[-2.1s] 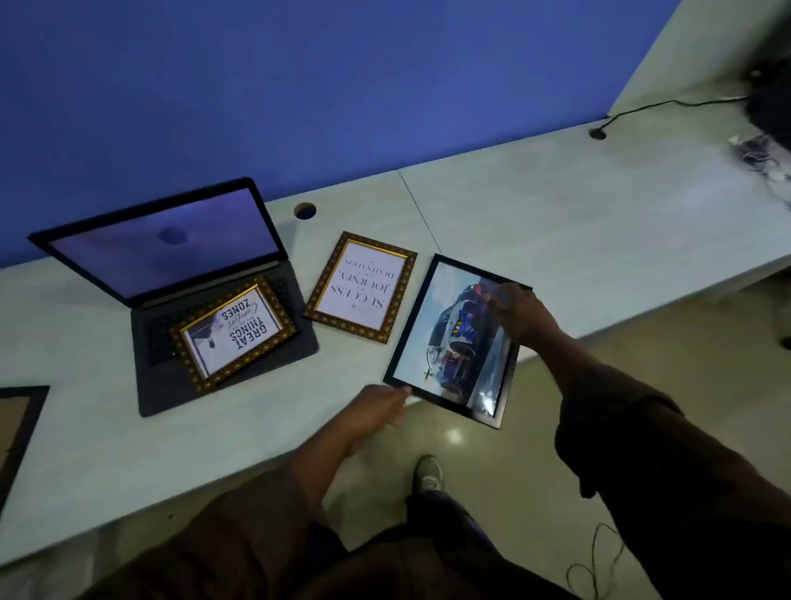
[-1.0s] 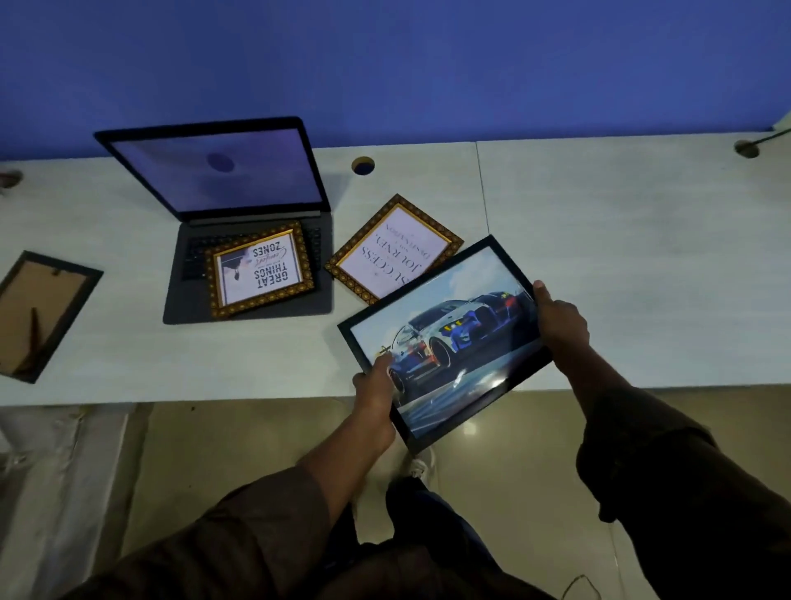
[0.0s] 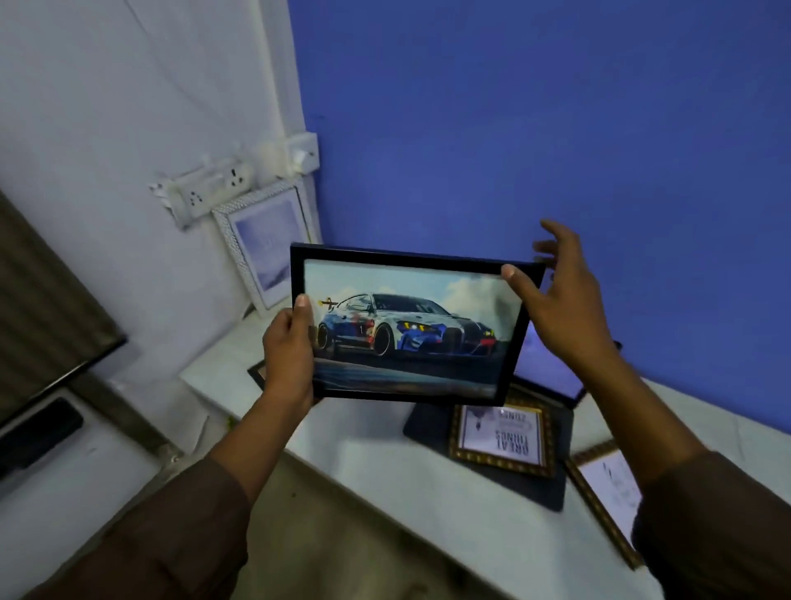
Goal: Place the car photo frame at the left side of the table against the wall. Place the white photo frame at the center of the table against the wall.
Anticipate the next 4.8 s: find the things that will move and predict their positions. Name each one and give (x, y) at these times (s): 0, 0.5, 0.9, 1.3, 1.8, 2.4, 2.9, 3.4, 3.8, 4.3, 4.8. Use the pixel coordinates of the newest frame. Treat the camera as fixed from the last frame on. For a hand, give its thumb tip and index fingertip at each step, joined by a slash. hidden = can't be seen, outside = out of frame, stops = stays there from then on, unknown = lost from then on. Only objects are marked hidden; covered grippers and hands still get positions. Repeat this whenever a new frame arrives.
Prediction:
black frame with car photo: (410, 327) (405, 206) (418, 201) (412, 213) (416, 241) (420, 246) (424, 247) (415, 246) stops
white patterned 'Small Steps' frame: (269, 245) (269, 245) (269, 245) (269, 245) (269, 245) (269, 245) (269, 245) (269, 245) (269, 245) (269, 245) (291, 254)
left hand: (305, 295)/(319, 316) (312, 190)/(324, 215) (354, 193)/(364, 207) (363, 204)/(368, 220) (376, 242)/(379, 248) (379, 237)/(381, 246) (381, 243)/(382, 245) (342, 253)/(340, 256) (253, 268)/(244, 280) (245, 261)/(234, 261) (243, 254)/(248, 251)
right hand: (506, 268)/(538, 227) (442, 169)/(446, 166) (451, 180)/(455, 181) (442, 203)/(446, 205) (445, 239)/(444, 236) (449, 240)/(451, 242) (468, 260)/(464, 243) (404, 234)/(413, 232) (341, 228)/(349, 238) (312, 221)/(319, 214) (309, 226)/(312, 214)

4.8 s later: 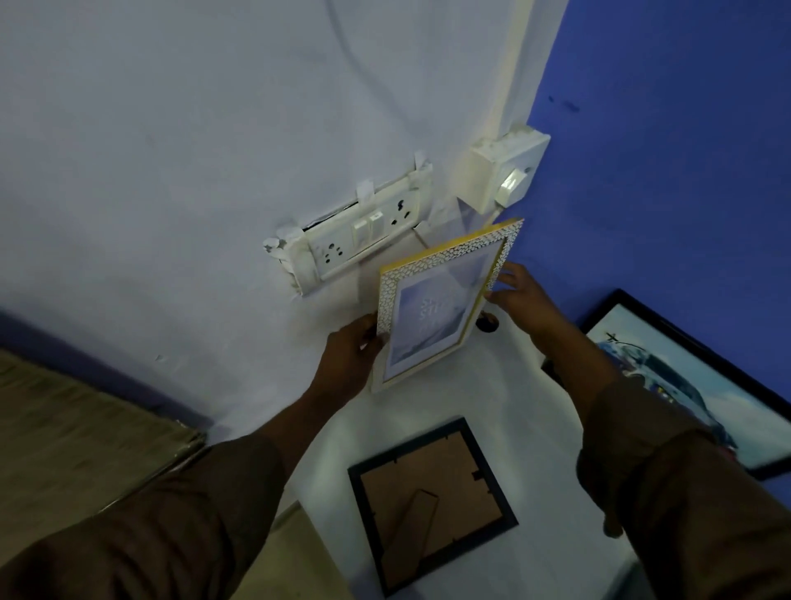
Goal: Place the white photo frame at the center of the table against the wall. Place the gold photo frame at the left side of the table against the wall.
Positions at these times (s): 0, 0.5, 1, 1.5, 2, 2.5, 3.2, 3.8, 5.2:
white patterned 'Small Steps' frame: (439, 306) (565, 394) outside hidden hidden outside outside outside outside
left hand: (381, 333)/(387, 324) (471, 411)/(485, 396) outside unknown
right hand: (487, 297)/(494, 270) (727, 404)/(733, 370) unknown

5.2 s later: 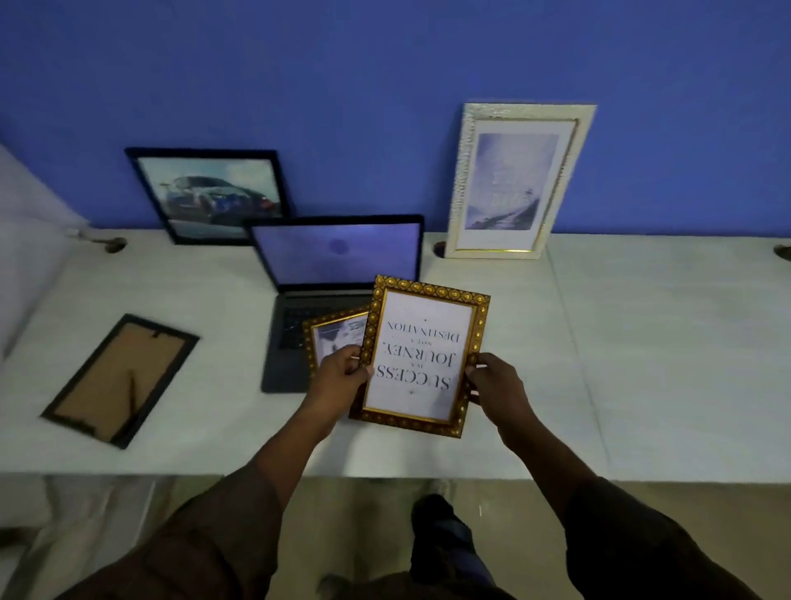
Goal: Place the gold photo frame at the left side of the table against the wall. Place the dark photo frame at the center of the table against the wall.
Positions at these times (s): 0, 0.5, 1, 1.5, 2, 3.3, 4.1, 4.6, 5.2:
gold 'Success Is a Journey' frame: (420, 356) (160, 418) (84, 335) (65, 274) (78, 264) (77, 285) (71, 274) stops
dark 'Stay Focused' frame: (121, 380) (121, 380) (121, 380) (121, 380) (121, 380) (121, 380) (144, 383) (131, 384) (91, 347)
left hand: (371, 371)/(377, 362) (65, 421)/(93, 394) outside outside/(6, 301) outside/(3, 286) (13, 315)/(12, 316) (63, 388)/(68, 386) (62, 391)/(57, 395) (82, 384)/(71, 375)
right hand: (472, 369)/(461, 366) (172, 386)/(164, 333) (94, 304)/(107, 310) (84, 244)/(84, 250) (68, 250)/(76, 232) (83, 282)/(108, 258) (164, 343)/(184, 330) (146, 329)/(154, 335) (79, 311)/(83, 303)

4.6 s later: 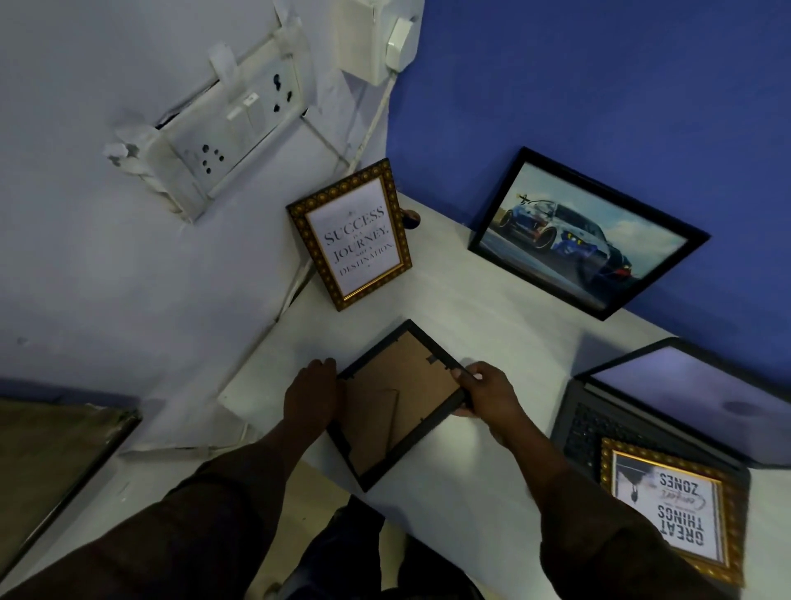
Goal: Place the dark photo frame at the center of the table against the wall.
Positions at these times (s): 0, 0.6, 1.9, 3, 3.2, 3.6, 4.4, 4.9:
dark 'Stay Focused' frame: (393, 402) (438, 405) outside outside outside outside outside outside
left hand: (337, 382)/(329, 380) (451, 478)/(420, 438) outside outside outside outside outside outside
right hand: (453, 374)/(458, 384) (488, 398)/(480, 377) outside outside outside outside outside outside

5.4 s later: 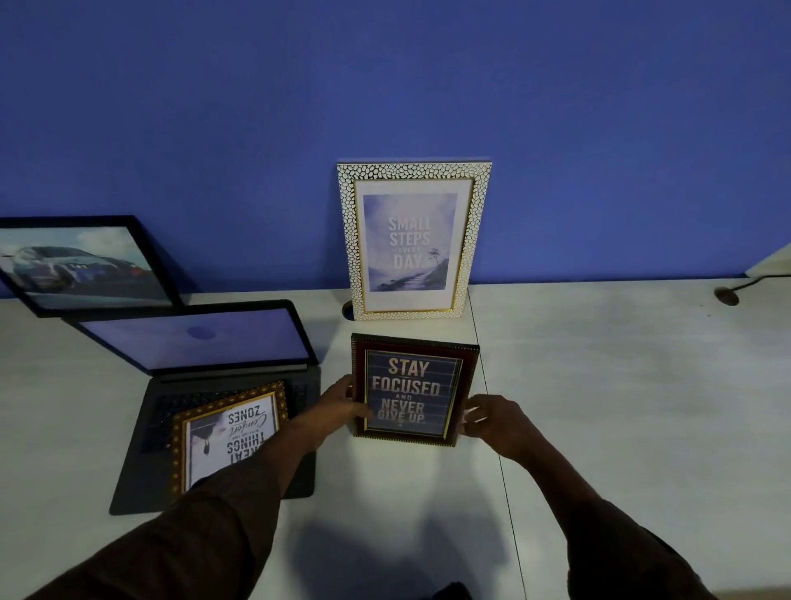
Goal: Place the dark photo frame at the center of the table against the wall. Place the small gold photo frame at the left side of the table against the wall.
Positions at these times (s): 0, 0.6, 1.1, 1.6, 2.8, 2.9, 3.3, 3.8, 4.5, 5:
dark 'Stay Focused' frame: (410, 390) (434, 378) (434, 378) (434, 378) (434, 378) (434, 378) hidden hidden hidden hidden
small gold 'Great Things' frame: (230, 437) (230, 437) (227, 448) (242, 440) (17, 508) outside outside outside outside outside
left hand: (371, 418)/(371, 388) (282, 480)/(272, 454) (100, 553)/(92, 535) (167, 498)/(167, 494) outside outside outside outside outside outside
right hand: (458, 429)/(463, 413) (374, 513)/(388, 494) (249, 507)/(257, 503) (270, 451)/(287, 439) outside outside outside outside outside outside

